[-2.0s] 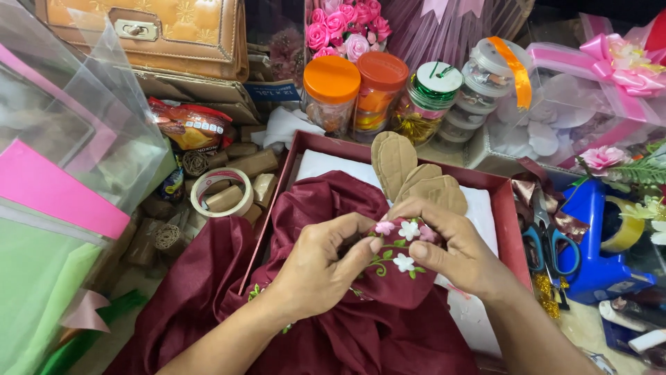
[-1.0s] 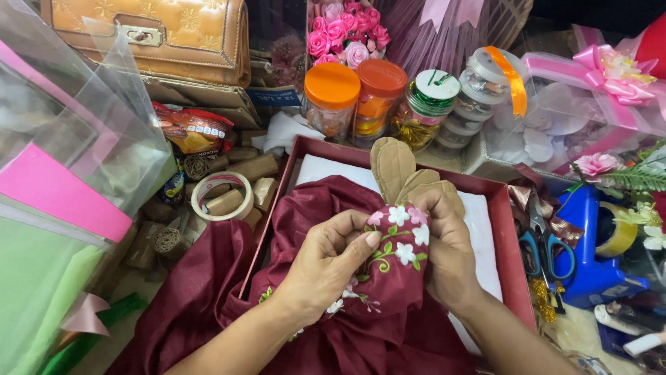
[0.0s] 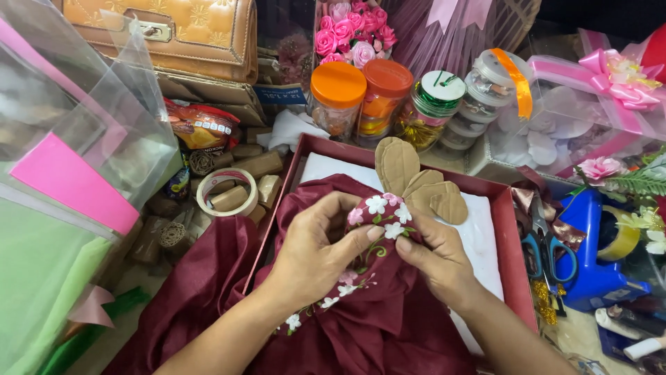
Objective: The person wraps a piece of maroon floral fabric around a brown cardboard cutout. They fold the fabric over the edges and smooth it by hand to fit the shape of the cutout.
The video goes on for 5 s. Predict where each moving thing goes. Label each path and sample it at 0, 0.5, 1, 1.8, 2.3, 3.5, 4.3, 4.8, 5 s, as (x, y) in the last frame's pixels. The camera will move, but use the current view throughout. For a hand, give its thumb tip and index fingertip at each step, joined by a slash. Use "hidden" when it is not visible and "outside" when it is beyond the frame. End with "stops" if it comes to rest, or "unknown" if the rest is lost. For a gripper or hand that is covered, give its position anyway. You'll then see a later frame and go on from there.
maroon floral embroidered fabric: (352, 297) (352, 300) (349, 295) (352, 299) (355, 307) (367, 307) (356, 303) (333, 302) (338, 301)
left hand: (381, 231)/(370, 217) (389, 237)/(379, 214) (376, 225)/(364, 205) (374, 223)/(372, 220) (379, 231)/(384, 218) (366, 272)/(360, 252) (403, 241)/(368, 170) (428, 256)/(411, 170) (431, 253)/(431, 226)
right hand: (398, 241)/(380, 207) (388, 250)/(393, 213) (390, 258)/(376, 233) (427, 219)/(404, 202) (396, 230)/(387, 230) (421, 215)/(425, 216) (410, 193)/(410, 194) (403, 201)/(400, 200) (412, 201)/(407, 199)

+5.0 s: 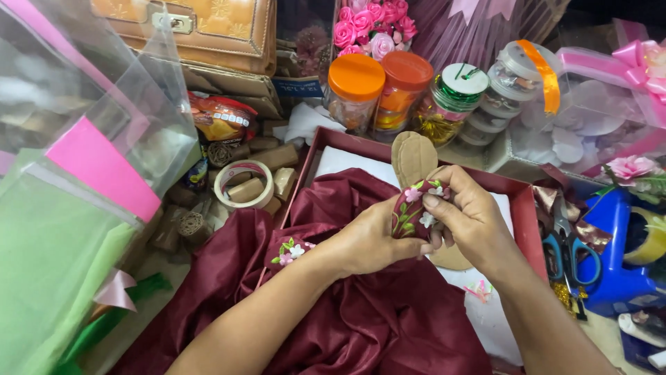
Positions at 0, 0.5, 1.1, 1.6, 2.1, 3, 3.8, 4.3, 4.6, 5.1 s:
maroon floral embroidered fabric: (352, 294) (364, 287) (360, 284) (359, 281) (368, 290) (359, 280) stops
left hand: (448, 250)/(448, 223) (411, 197)/(410, 187) (398, 200)/(403, 189) (389, 194)/(393, 192) (397, 199)/(395, 198) (398, 212)/(394, 201) (397, 209)/(403, 195) (386, 219)/(401, 191) (390, 216)/(393, 210) (401, 224)/(409, 202)
right hand: (429, 196)/(424, 195) (442, 191)/(436, 187) (440, 197)/(430, 180) (403, 223)/(394, 197) (416, 220)/(407, 195) (420, 208)/(410, 194) (425, 203)/(415, 185) (424, 207)/(414, 180) (422, 209)/(410, 180) (426, 212)/(416, 173)

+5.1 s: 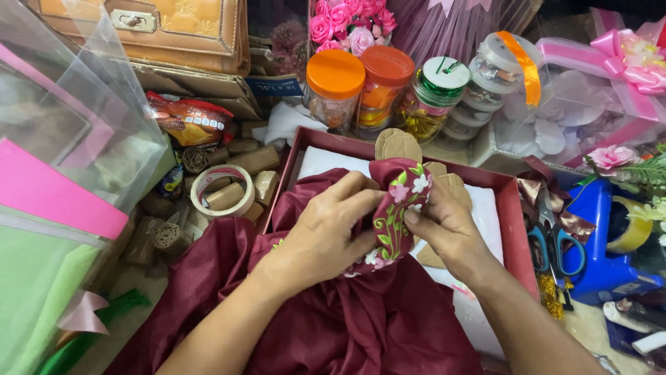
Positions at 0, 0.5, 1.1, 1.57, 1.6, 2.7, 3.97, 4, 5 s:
maroon floral embroidered fabric: (343, 292) (354, 297) (354, 292) (364, 301) (363, 301) (356, 319) (362, 287) (363, 287) (342, 311)
left hand: (384, 228)/(391, 205) (380, 231)/(382, 220) (373, 223)/(380, 215) (375, 251)/(394, 242) (377, 251)/(393, 243) (403, 263)/(409, 268) (380, 217)/(376, 213) (380, 217)/(376, 213) (366, 208)/(371, 199)
right hand: (410, 213)/(398, 173) (405, 215)/(391, 184) (456, 200)/(398, 203) (451, 205)/(387, 202) (460, 204)/(385, 222) (392, 231)/(380, 234) (489, 285)/(483, 285) (490, 287)/(484, 286) (504, 280)/(505, 277)

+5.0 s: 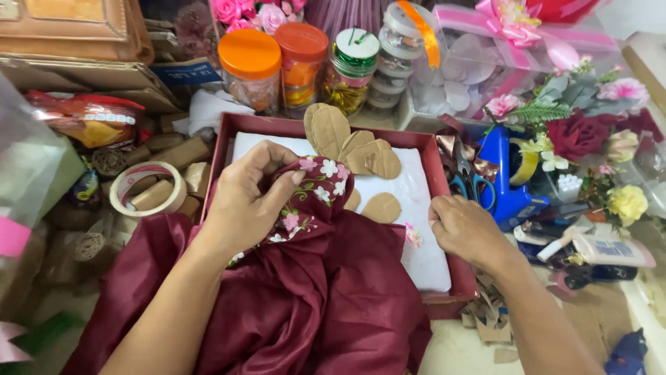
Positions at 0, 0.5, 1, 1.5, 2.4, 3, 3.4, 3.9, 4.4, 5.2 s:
maroon floral embroidered fabric: (286, 276) (284, 281) (286, 276) (304, 280) (312, 276) (308, 279) (317, 285) (326, 284) (305, 278) (322, 281)
left hand: (296, 175)/(299, 166) (304, 181)/(307, 172) (310, 179)/(312, 170) (327, 192)/(326, 184) (333, 198)/(334, 196) (339, 204)/(330, 192) (332, 200)/(327, 197) (361, 226)/(341, 206) (326, 196)/(332, 184) (319, 209)/(324, 201)
right hand: (436, 226)/(437, 224) (384, 270)/(379, 271) (372, 194)/(355, 175) (357, 203)/(359, 202) (380, 192)/(366, 170) (359, 211)/(351, 183) (369, 196)/(357, 176) (368, 206)/(359, 184) (360, 220)/(351, 208) (362, 207)/(359, 192)

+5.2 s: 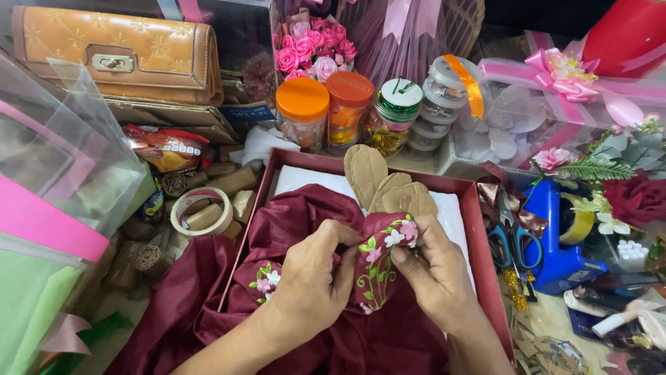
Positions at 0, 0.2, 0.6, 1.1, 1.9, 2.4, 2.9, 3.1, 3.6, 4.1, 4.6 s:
maroon floral embroidered fabric: (349, 318) (348, 318) (344, 317) (344, 318) (359, 320) (359, 309) (345, 289) (344, 285) (349, 287) (345, 286) (345, 281)
left hand: (351, 248)/(357, 241) (354, 255)/(365, 238) (368, 250)/(368, 250) (366, 250)/(359, 246) (378, 268)/(360, 265) (389, 258)/(366, 268) (372, 164)/(379, 139) (377, 186)/(383, 173) (383, 198)/(392, 203) (367, 188)/(376, 187) (370, 169)/(373, 172)
right hand: (392, 250)/(391, 235) (392, 248)/(392, 241) (383, 252)/(384, 240) (385, 254)/(383, 234) (404, 232)/(405, 231) (424, 222)/(422, 212) (402, 186)/(395, 180) (402, 190)/(397, 186) (392, 191)/(387, 188) (394, 178)/(391, 174) (405, 187)/(391, 156)

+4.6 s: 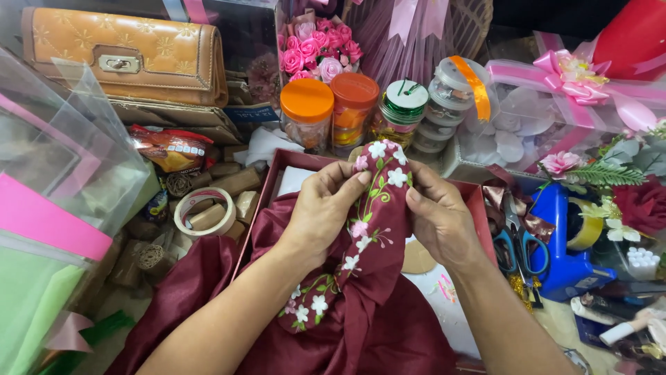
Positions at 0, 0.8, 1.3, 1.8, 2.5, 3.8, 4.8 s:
maroon floral embroidered fabric: (346, 286) (352, 291) (344, 286) (349, 290) (349, 296) (358, 304) (352, 301)
left hand: (372, 173)/(376, 176) (387, 184)/(384, 187) (342, 158)/(342, 162) (358, 173)/(356, 180) (374, 188)/(377, 182) (378, 245)/(382, 215) (384, 225)/(381, 240)
right hand: (408, 192)/(394, 160) (392, 200)/(392, 178) (385, 205)/(376, 201) (379, 218)/(373, 200) (387, 197)/(389, 177) (396, 195)/(396, 187) (402, 195)/(403, 190)

